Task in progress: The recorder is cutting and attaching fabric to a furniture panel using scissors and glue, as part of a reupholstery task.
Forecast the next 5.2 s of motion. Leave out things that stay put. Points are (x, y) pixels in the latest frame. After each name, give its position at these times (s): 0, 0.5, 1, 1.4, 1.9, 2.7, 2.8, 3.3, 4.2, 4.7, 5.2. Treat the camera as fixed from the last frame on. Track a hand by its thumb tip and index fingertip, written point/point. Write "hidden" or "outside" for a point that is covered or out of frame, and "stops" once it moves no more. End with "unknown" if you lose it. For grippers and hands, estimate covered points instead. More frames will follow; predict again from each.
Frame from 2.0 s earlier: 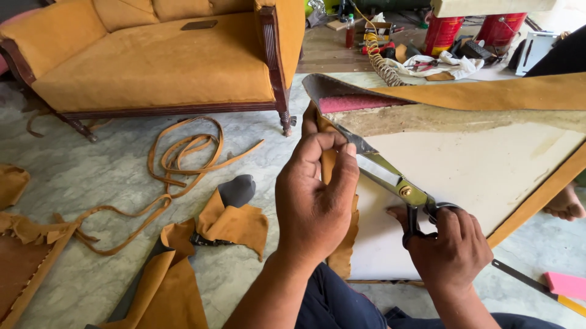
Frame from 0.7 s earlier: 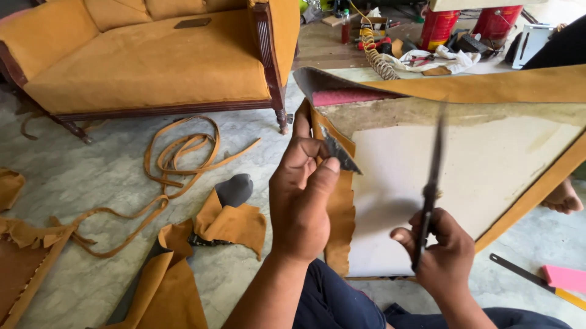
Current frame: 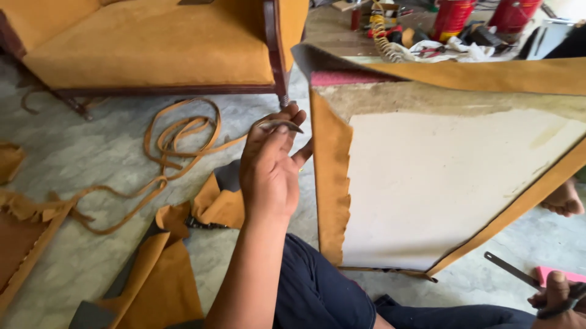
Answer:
large black-handled tailor's scissors: (570, 300) (540, 242) (523, 245) (498, 253) (461, 267) (442, 268) stops
white furniture panel edged with mustard fabric: (426, 164) (421, 152) (419, 159) (412, 164) (408, 168) (362, 170) (348, 169) (338, 170) (329, 178) (333, 180) (339, 177)
small triangular mustard fabric scrap with grey backing: (282, 125) (289, 109) hidden hidden hidden hidden hidden hidden hidden hidden hidden
left hand: (280, 135)/(282, 125) (279, 112)/(297, 95) (279, 118)/(281, 108) (277, 108)/(289, 85) (287, 116)/(289, 93) (291, 117)/(295, 101) (288, 116)/(293, 100) (290, 118)/(294, 102) (291, 113)/(282, 88) (294, 119)/(300, 94) (300, 88)/(325, 86)
right hand: (542, 273)/(537, 286) (500, 256)/(495, 273) (490, 255)/(486, 269) (476, 255)/(478, 268) (454, 270)/(464, 278) (327, 78)/(315, 54) (311, 74)/(301, 60) (307, 78)/(296, 74) (307, 100)/(282, 99) (319, 104)/(293, 107) (315, 127)/(301, 112)

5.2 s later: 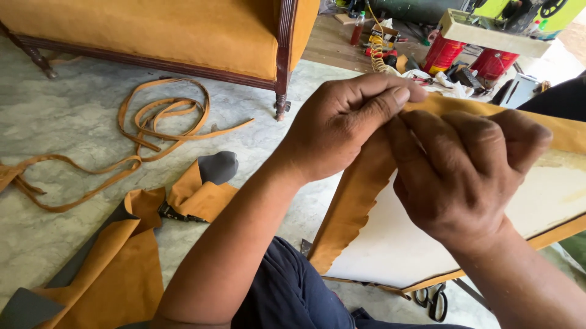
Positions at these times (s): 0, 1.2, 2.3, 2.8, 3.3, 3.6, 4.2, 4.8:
white furniture panel edged with mustard fabric: (421, 201) (422, 198) (463, 188) (488, 191) (495, 190) (476, 198) (468, 203) (465, 203)
left hand: (400, 91)/(420, 94) (371, 126)/(381, 113) (384, 98)/(398, 117) (389, 94)/(397, 115) (392, 98)/(396, 109) (383, 106)/(386, 115) (379, 113)/(386, 123) (483, 144)/(522, 145)
right hand: (405, 139)/(397, 119) (405, 138)/(392, 129) (399, 182)/(395, 139) (404, 189)/(403, 128) (433, 190)/(436, 162) (484, 150)/(500, 134) (503, 172)/(498, 164) (487, 172)/(500, 169)

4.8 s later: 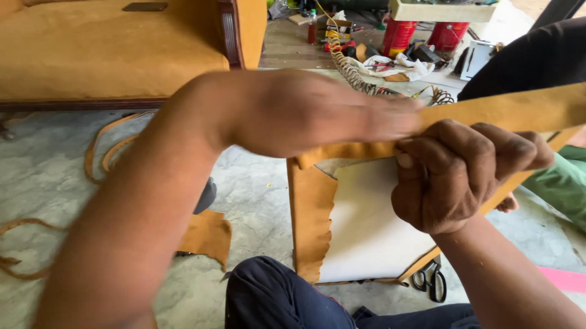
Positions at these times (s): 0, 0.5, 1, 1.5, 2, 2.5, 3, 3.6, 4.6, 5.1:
large black-handled tailor's scissors: (433, 274) (433, 274) (433, 274) (433, 274) (433, 274) (433, 274) (433, 274) (433, 274) (401, 269) (407, 261)
white furniture panel edged with mustard fabric: (389, 187) (394, 188) (398, 185) (398, 185) (389, 182) (404, 185) (430, 190) (407, 201) (465, 193) (481, 190)
left hand: (373, 135)/(418, 126) (422, 150)/(465, 120) (393, 137)/(451, 116) (396, 127)/(452, 100) (390, 141)/(448, 112) (436, 137)/(426, 84) (403, 167)/(418, 99) (501, 193)/(524, 102) (548, 102)/(535, 103) (582, 124)/(574, 115)
right hand: (410, 153)/(418, 148) (404, 143)/(417, 140) (381, 160)/(384, 142) (359, 146)/(359, 131) (351, 159)/(348, 140) (341, 177)/(364, 146) (508, 201)/(552, 181) (463, 211)/(452, 194) (404, 284)/(408, 281) (397, 285)/(403, 283)

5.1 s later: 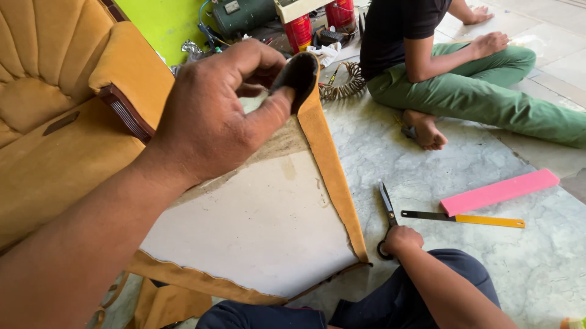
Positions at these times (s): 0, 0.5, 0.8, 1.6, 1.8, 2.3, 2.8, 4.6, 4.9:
large black-handled tailor's scissors: (391, 217) (391, 211) (360, 252) (242, 229) (243, 219) (245, 204) (251, 204) hidden hidden
white furniture panel edged with mustard fabric: (252, 196) (262, 198) (261, 204) (264, 195) (262, 197) (274, 201) (273, 199) (260, 200) (261, 203)
left hand: (291, 86)/(286, 79) (291, 102)/(301, 102) (319, 108)/(300, 96) (316, 101)/(324, 95) (316, 101)/(326, 96) (325, 100)/(334, 100) (318, 94)/(329, 95) (299, 111)/(312, 104) (286, 113)/(302, 106)
right hand: (388, 247)/(394, 241) (386, 226)/(382, 227) (362, 294)/(346, 294) (222, 297)/(202, 294) (228, 276)/(198, 286) (207, 272)/(181, 265) (208, 272)/(194, 278) unknown

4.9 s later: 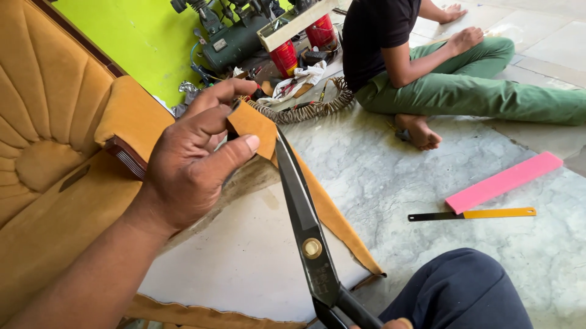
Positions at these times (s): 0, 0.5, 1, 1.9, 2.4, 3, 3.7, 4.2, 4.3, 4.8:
large black-handled tailor's scissors: hidden (364, 243) (323, 203) (289, 167) (275, 151) (273, 149) (270, 165) (352, 209) (318, 245) (318, 245)
white furniture panel edged with mustard fabric: (243, 233) (227, 239) (211, 241) (190, 245) (190, 249) (192, 246) (192, 245) (202, 249) (206, 252) (193, 257)
small squarish mustard fabric scrap with grey backing: hidden hidden hidden (267, 83) (254, 89) (255, 92) (345, 175) (418, 241) stops
left hand: (250, 142)/(265, 132) (234, 117)/(262, 102) (239, 135)/(224, 112) (212, 128)/(222, 125) (199, 132)/(207, 135) (202, 133)/(212, 133) (208, 145)/(212, 135) (214, 161)/(216, 150) (208, 158)/(210, 149) (204, 151)/(207, 143)

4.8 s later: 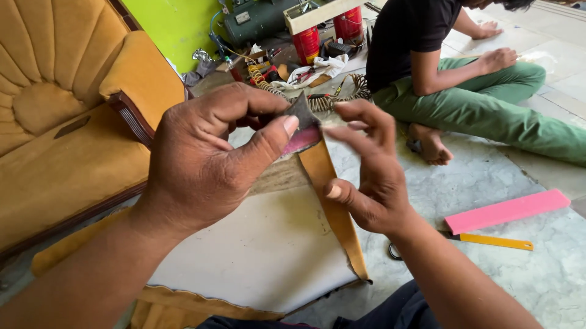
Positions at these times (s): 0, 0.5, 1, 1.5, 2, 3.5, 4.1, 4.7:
white furniture panel edged with mustard fabric: (247, 228) (245, 240) (256, 248) (260, 251) (262, 247) (242, 250) (248, 229) (248, 228)
left hand: (286, 126)/(287, 118) (306, 172)/(310, 153) (294, 176)/(300, 162) (299, 204)/(313, 191) (302, 187)/(312, 174) (299, 180)/(294, 137) (309, 148)/(327, 106) (327, 143)/(352, 95)
right hand: (324, 190)/(329, 128) (308, 185)/(320, 136) (310, 200)/(321, 152) (320, 202)/(322, 139) (314, 200)/(307, 160) (318, 177)/(295, 101) (342, 163)/(349, 74) (302, 191)/(295, 193)

